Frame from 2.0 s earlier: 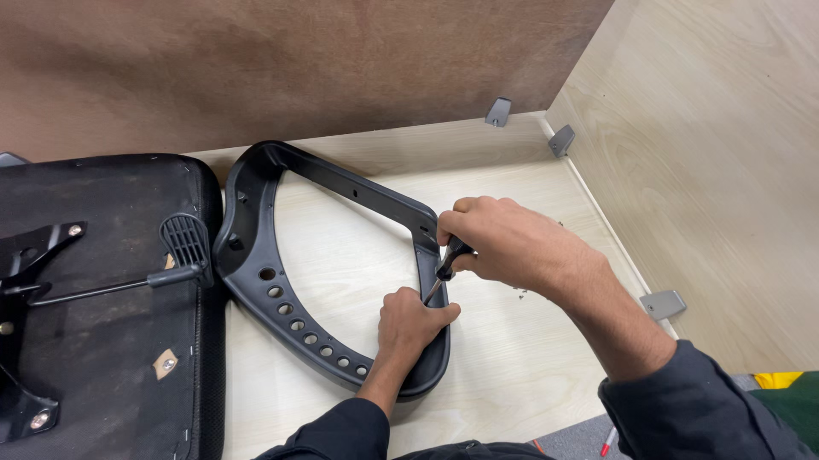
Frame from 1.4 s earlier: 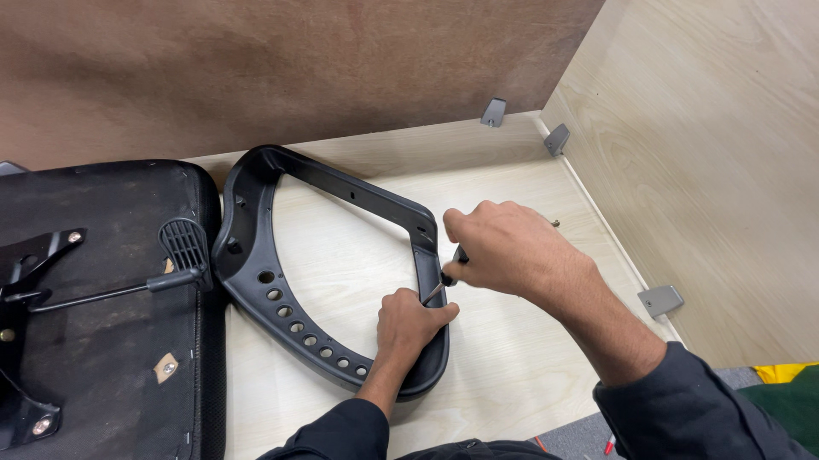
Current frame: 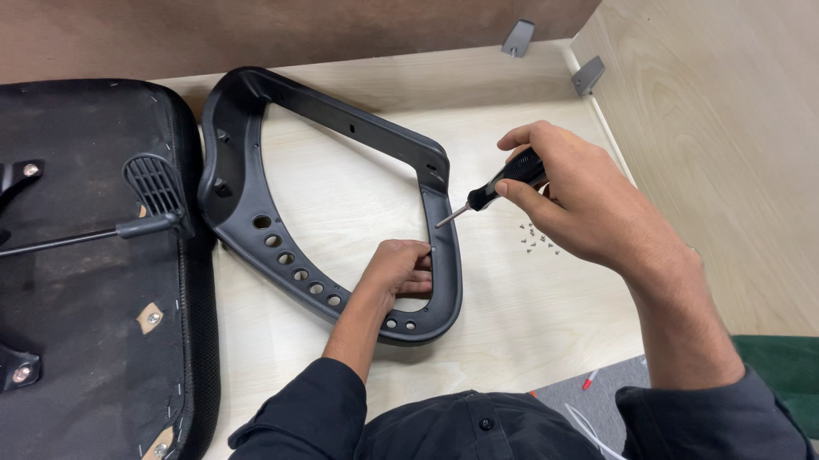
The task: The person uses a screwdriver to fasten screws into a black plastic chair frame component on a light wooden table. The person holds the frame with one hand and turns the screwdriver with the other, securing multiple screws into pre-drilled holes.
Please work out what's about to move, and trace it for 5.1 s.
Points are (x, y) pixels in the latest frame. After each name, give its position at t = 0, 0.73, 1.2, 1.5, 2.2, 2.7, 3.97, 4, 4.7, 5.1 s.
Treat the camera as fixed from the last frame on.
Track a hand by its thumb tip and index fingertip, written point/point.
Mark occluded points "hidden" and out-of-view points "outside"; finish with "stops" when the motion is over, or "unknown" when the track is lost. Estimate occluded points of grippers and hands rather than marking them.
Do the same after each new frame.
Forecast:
black-handled screwdriver: (481, 198) (474, 214) (469, 217) (465, 215) (453, 213) (447, 218) (453, 219) stops
left hand: (425, 247)/(435, 255) (428, 244)/(434, 258) (426, 246)/(435, 258) (429, 247)/(436, 257) (442, 253)/(439, 256) stops
right hand: (505, 183)/(513, 147) (492, 200)/(496, 166) (482, 205)/(486, 173) (487, 200)/(476, 169) (460, 211)/(446, 178) (451, 213)/(454, 185) (465, 211)/(471, 191) (464, 210)/(471, 190) (492, 197)/(482, 178) (472, 214)/(465, 194)

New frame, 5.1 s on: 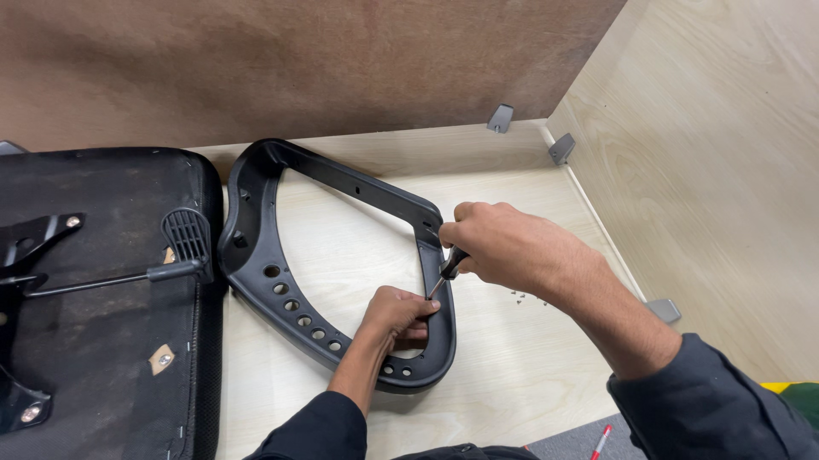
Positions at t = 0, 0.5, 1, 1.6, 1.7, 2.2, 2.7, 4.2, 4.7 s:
black plastic chair armrest frame: (269, 256) (267, 259) (271, 257) (270, 254) (270, 256) (269, 258) (262, 256) (348, 277) (441, 292)
black-handled screwdriver: (449, 271) (452, 273) (455, 270) (455, 269) (456, 273) (452, 281) (460, 266) (466, 241) (470, 230)
small metal screw: hidden hidden hidden hidden hidden hidden (409, 276) (421, 165) (444, 154)
left hand: (436, 306)/(430, 309) (435, 308)/(427, 314) (435, 306)/(429, 312) (434, 306)/(428, 310) (434, 308)/(428, 313) (434, 310)/(426, 315) (429, 309)/(420, 312) (458, 266)/(458, 272) (464, 230)/(469, 237)
right hand: (461, 266)/(454, 249) (462, 264)/(475, 257) (482, 261)/(460, 243) (479, 258)/(466, 253) (474, 263)/(466, 259) (464, 278)/(477, 272) (483, 263)/(496, 257) (468, 272)/(478, 268) (464, 256)/(474, 254)

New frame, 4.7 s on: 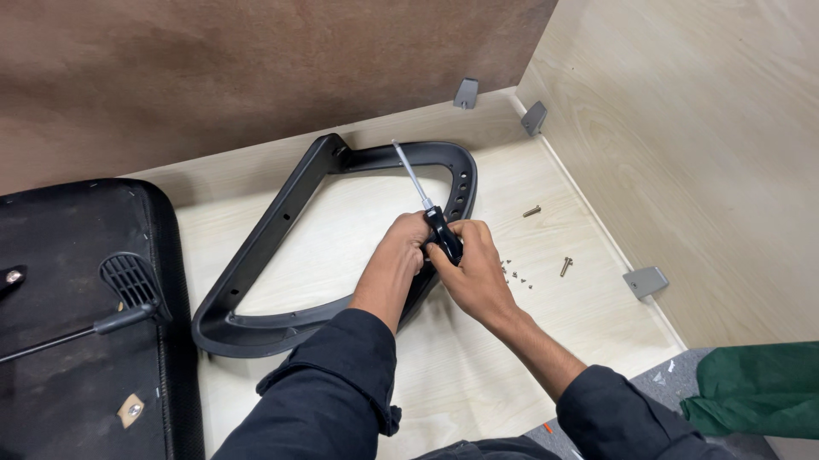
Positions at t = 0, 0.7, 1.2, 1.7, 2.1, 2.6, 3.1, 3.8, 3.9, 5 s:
black plastic chair armrest frame: (420, 284) (369, 305) (378, 302) (412, 275) (421, 264) (421, 253) (419, 256) (419, 255) (420, 255) (412, 233)
black-handled screwdriver: (435, 217) (365, 262) (391, 250) (415, 231) (422, 228) (419, 233) (416, 227) (417, 227) (415, 230) (463, 271)
small metal screw: (393, 141) (308, 202) (342, 188) (358, 165) (363, 157) (358, 171) (362, 158) (359, 162) (355, 167) (416, 210)
left hand: (436, 213)/(443, 220) (347, 290)/(331, 295) (353, 312)/(329, 311) (402, 284)/(385, 295) (413, 268)/(410, 293) (411, 271)/(417, 263) (396, 319)/(379, 334) (396, 330)/(383, 335) (396, 330)/(384, 333) (412, 260)/(406, 258)
right hand: (432, 246)/(444, 241) (368, 291)/(385, 294) (390, 280)/(404, 287) (418, 260)/(431, 260) (425, 254)/(440, 250) (431, 262)/(445, 248) (429, 268)/(435, 252) (433, 265)/(436, 255) (433, 266)/(436, 256) (462, 300)/(476, 296)

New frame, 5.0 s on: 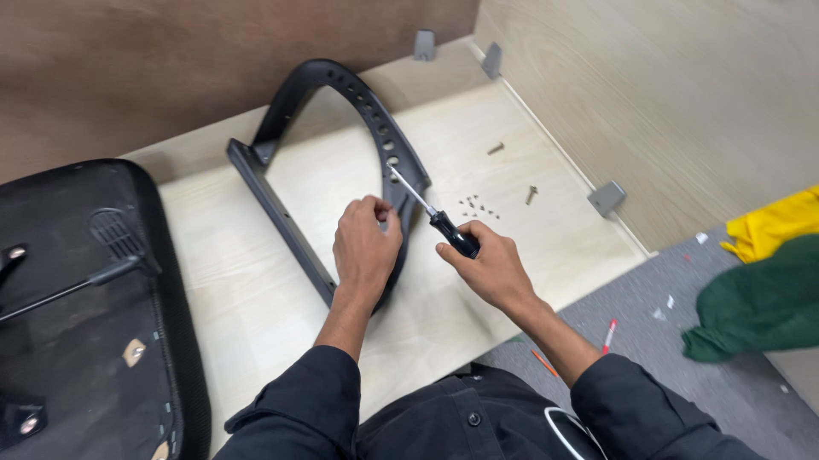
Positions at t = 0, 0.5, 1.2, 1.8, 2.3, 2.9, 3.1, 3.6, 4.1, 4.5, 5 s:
black-handled screwdriver: (440, 221) (511, 264) (515, 276) (505, 261) (458, 250) (412, 248) (406, 245) stops
small metal screw: (390, 165) (468, 218) (468, 231) (444, 215) (389, 203) (349, 209) (344, 210) (325, 224) (339, 224) (336, 225) (331, 232)
left hand: (391, 214)/(386, 213) (469, 243)/(460, 233) (462, 233)/(467, 246) (441, 205)/(448, 211) (385, 203)/(395, 199) (346, 211)/(356, 207) (340, 213)/(351, 209) (320, 221)/(343, 216) (333, 225)/(351, 223) (330, 225)/(347, 222) (322, 237)/(348, 239)
right hand: (440, 247)/(455, 245) (517, 286)/(528, 286) (525, 299)/(535, 298) (518, 284)/(527, 278) (472, 270)/(475, 275) (425, 258)/(432, 258) (418, 258)/(426, 253) (415, 262)/(424, 249) (427, 265)/(434, 245) (419, 265)/(424, 248) (426, 260)/(431, 238)

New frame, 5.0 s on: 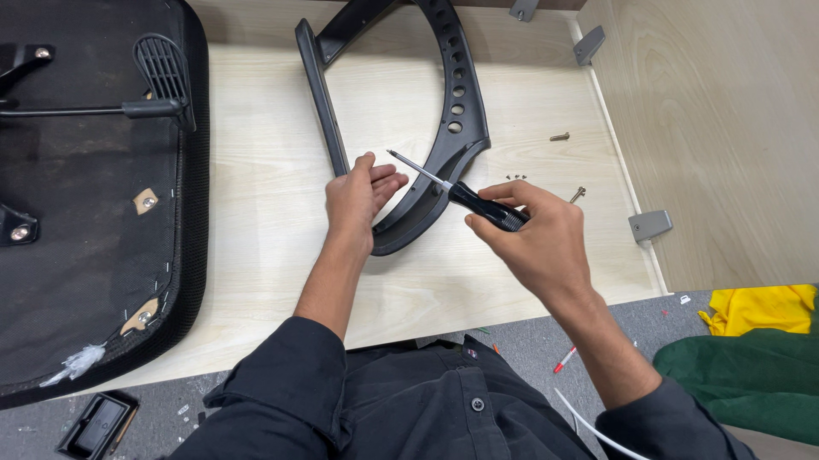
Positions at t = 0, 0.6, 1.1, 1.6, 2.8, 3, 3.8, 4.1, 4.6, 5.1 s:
black-handled screwdriver: (461, 193) (451, 208) (426, 215) (408, 220) (407, 222) (407, 222) (407, 223) (405, 223) (399, 224) (389, 228)
small metal screw: (390, 152) (376, 213) (364, 220) (359, 219) (360, 221) hidden hidden hidden (360, 219) (358, 218)
left hand: (371, 155)/(392, 170) (365, 210)/(346, 216) (363, 202)/(367, 217) (349, 189)/(363, 207) (364, 206)/(362, 213) (367, 213)/(361, 207) (366, 215)/(360, 208) (366, 214)/(361, 209) (345, 188)/(366, 208) (348, 189)/(363, 209)
right hand: (476, 219)/(487, 200) (480, 220)/(488, 191) (446, 226)/(450, 197) (426, 236)/(425, 213) (421, 237)/(427, 214) (421, 237)/(429, 212) (422, 239)/(428, 214) (419, 239)/(429, 214) (423, 234)/(414, 228) (420, 241)/(406, 240)

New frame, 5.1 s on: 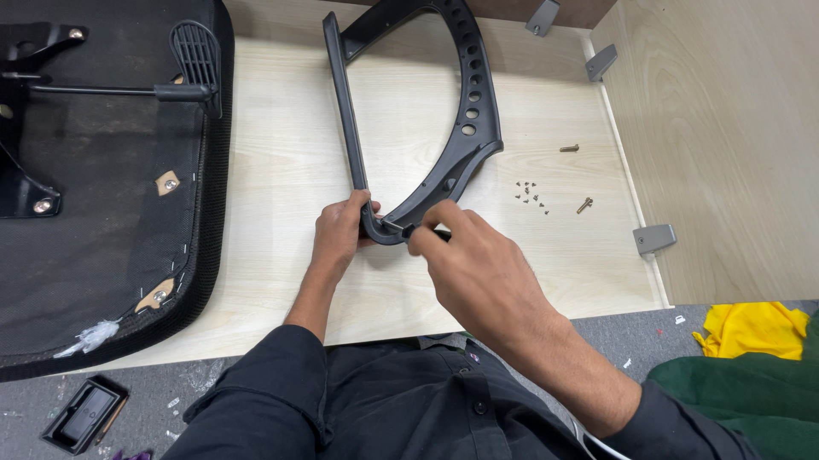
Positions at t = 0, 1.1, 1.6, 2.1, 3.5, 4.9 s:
black-handled screwdriver: (409, 233) (411, 215) (403, 225) (402, 222) (397, 226) (389, 224)
left hand: (366, 192)/(379, 213) (365, 186)/(379, 213) (358, 178)/(373, 222) stops
right hand: (439, 248)/(425, 246) (432, 232)/(434, 209) (429, 251)/(409, 201) (418, 224)/(428, 204) (409, 237)/(427, 228) (409, 232)/(421, 223)

